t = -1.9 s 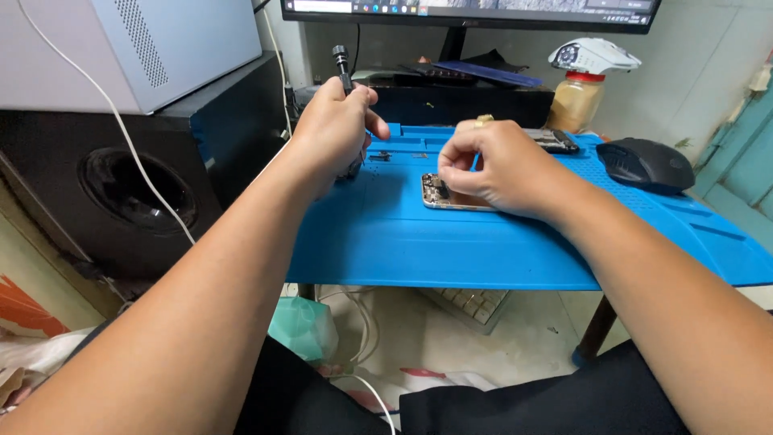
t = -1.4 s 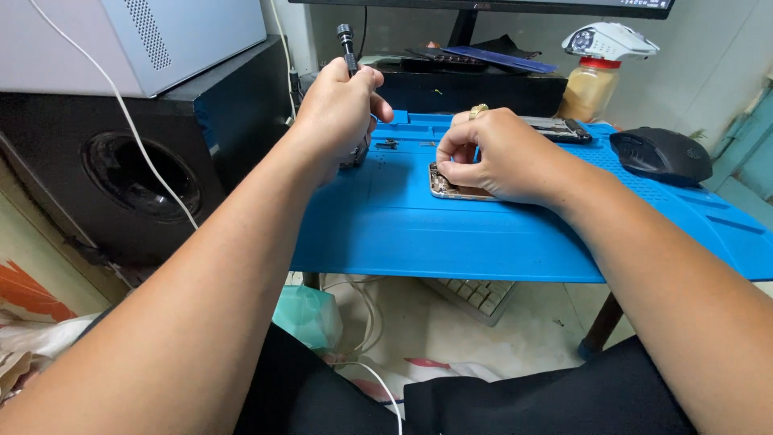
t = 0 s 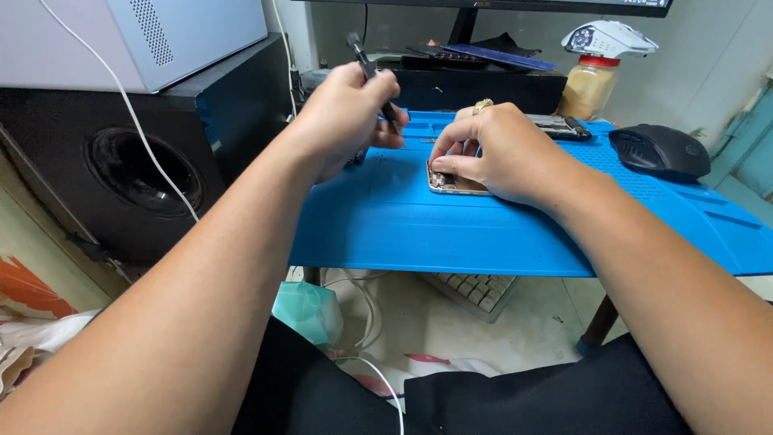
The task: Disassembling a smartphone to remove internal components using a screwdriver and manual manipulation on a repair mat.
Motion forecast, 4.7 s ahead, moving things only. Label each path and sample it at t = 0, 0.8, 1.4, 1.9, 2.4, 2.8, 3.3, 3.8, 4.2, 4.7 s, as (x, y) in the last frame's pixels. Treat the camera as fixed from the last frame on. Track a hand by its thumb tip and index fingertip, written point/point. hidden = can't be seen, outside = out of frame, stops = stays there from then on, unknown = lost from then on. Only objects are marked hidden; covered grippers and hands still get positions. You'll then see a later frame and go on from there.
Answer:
black precision screwdriver: (377, 87) (402, 102) (397, 94) (416, 79) (421, 93) (415, 114) (407, 94) (352, 72) stops
tiny metal bracket: hidden hidden hidden (447, 136) (455, 109) (456, 100) (451, 123) (433, 163) stops
left hand: (391, 72)/(397, 92) (425, 104)/(416, 102) (416, 85)/(410, 88) (431, 90)/(436, 117) (454, 112)/(451, 136) (450, 100)/(451, 106) (433, 117)/(432, 128) (378, 71)/(373, 85) stops
right hand: (434, 169)/(432, 170) (430, 172)/(431, 170) (433, 170)/(435, 171) (447, 136)/(442, 141) (459, 109)/(448, 114) (459, 91)/(456, 94) (457, 116)/(456, 123) (433, 160)/(435, 168) (433, 163)/(438, 168) (432, 167)/(434, 167)

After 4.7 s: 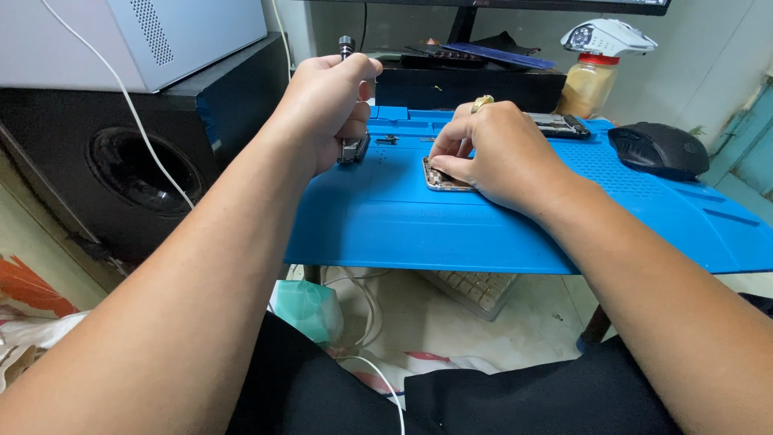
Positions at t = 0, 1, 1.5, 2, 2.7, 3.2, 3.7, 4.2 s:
black precision screwdriver: (347, 70) (352, 100) (352, 100) (368, 96) (371, 83) (373, 91) stops
left hand: (373, 67)/(371, 82) (368, 89)/(368, 97) (367, 90)/(365, 96) (383, 82)/(383, 92) (385, 68)/(387, 78) (390, 78)/(381, 79) (383, 75)/(376, 76) (380, 72)/(377, 77)
right hand: (431, 165)/(433, 165) (463, 128)/(451, 131) (450, 135)/(444, 139) (446, 139)/(442, 143) (477, 139)/(450, 132) (476, 135)/(448, 125) (474, 135)/(450, 122) (469, 134)/(453, 122)

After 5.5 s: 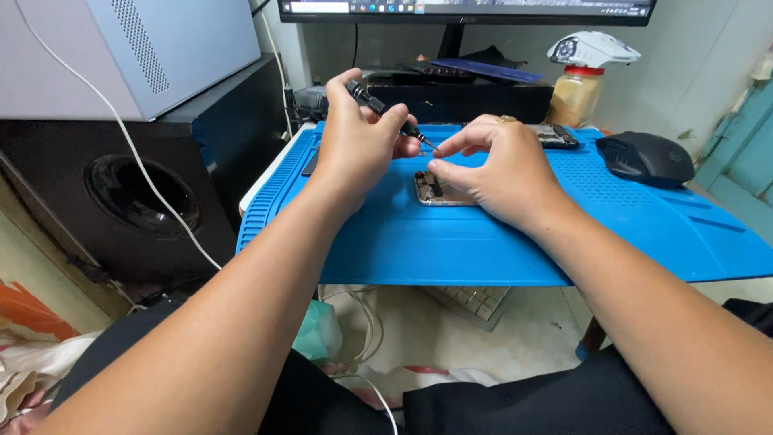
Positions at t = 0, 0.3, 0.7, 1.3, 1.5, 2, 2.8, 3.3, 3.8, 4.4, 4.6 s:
black precision screwdriver: (389, 114) (388, 114) (388, 115) (390, 115) (389, 114) (389, 115) (396, 115) (401, 117) (419, 117) (421, 115) (425, 115)
left hand: (402, 107)/(356, 70) (403, 106)/(358, 69) (404, 108)/(361, 70) (409, 109)/(366, 71) (407, 107)/(364, 71) (410, 109)/(367, 71) (411, 113)/(390, 56) (418, 118)/(397, 61) (433, 121)/(433, 53) (428, 109)/(434, 45) (436, 111)/(441, 49)
right hand: (428, 168)/(436, 159) (432, 162)/(440, 162) (432, 164)/(439, 162) (431, 165)/(441, 164) (431, 166)/(441, 163) (431, 167)/(443, 165) (456, 171)/(444, 169) (457, 171)/(443, 171) (453, 174)/(441, 172) stops

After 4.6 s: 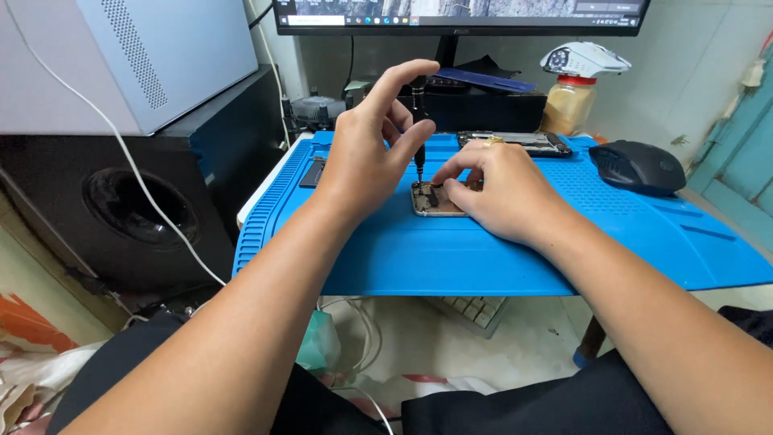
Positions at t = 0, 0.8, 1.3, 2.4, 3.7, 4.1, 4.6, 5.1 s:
black precision screwdriver: (419, 128) (414, 123) (419, 128) (325, 101) hidden hidden (333, 105) (407, 89)
narrow phone logic board: hidden hidden hidden (340, 176) (340, 176) (344, 171) (375, 116) (484, 131)
left hand: (430, 124)/(434, 65) (430, 118)/(429, 68) (430, 126)/(436, 67) (320, 109)/(348, 118) (348, 170)/(299, 166) (361, 183)/(313, 164) (376, 131)/(335, 157) (454, 113)/(439, 124)
right hand: (443, 184)/(433, 185) (446, 184)/(434, 185) (429, 204)/(426, 190) (452, 214)/(440, 188) (479, 171)/(467, 160) (548, 136)/(515, 129) (481, 123)/(468, 130) (484, 124)/(471, 142)

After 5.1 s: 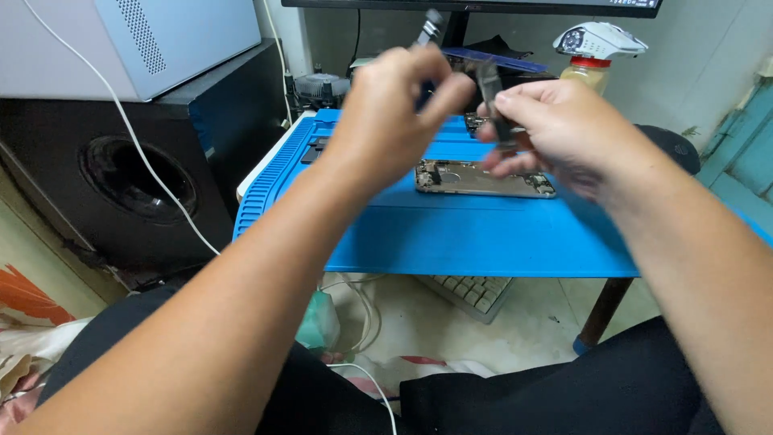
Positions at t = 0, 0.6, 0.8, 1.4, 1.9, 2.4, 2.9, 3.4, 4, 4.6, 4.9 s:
black precision screwdriver: (418, 54) (431, 76) (417, 67) (385, 90) (412, 101) (437, 104) (443, 113) (419, 103) (388, 93) stops
narrow phone logic board: (495, 106) (469, 143) (460, 128) (434, 135) (438, 151) (439, 156) (440, 161) (441, 167) (460, 168) (464, 169) (469, 171)
left hand: (467, 81)/(450, 94) (465, 157)/(457, 135) (451, 138)/(444, 125) (417, 144)/(408, 139) (430, 154)/(425, 151) (442, 153)/(447, 154) (445, 162)/(450, 159) (432, 153)/(437, 152) (397, 127)/(416, 138) (390, 126)/(411, 139) (388, 125)/(410, 137)
right hand: (496, 98)/(481, 118) (468, 133)/(472, 166) (469, 108)/(469, 146) (435, 187)/(419, 185) (432, 186)/(422, 191) (435, 194)/(436, 199) (436, 195)/(453, 215) (437, 195)/(451, 208) (447, 187)/(431, 177) (446, 195)/(426, 190) (445, 194)/(425, 191)

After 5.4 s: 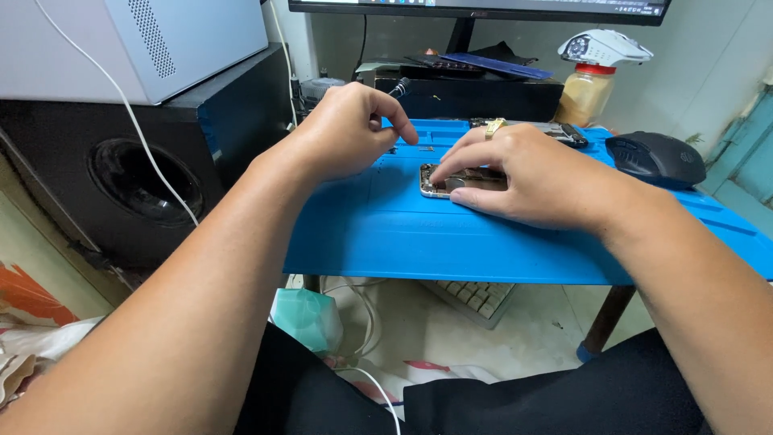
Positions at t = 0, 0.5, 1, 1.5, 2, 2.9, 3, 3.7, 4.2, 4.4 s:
black precision screwdriver: (393, 95) (392, 97) (357, 66) (305, 68) (333, 94) (364, 94) (388, 97) (401, 101) stops
left hand: (395, 131)/(416, 144) (396, 132)/(417, 144) (367, 72)/(400, 60) (315, 57)/(320, 65) (350, 93)/(343, 83) (378, 88)/(375, 81) (401, 88)/(397, 82) (415, 94)/(409, 88) (419, 97)/(412, 93) (420, 99)/(413, 94)
right hand: (451, 197)/(427, 189) (450, 195)/(428, 194) (451, 196)/(433, 193) (478, 109)/(476, 151) (519, 114)/(487, 117) (445, 149)/(446, 138) (443, 152)/(446, 138) (448, 148)/(459, 151) (446, 151)/(461, 155) (440, 157)/(453, 156)

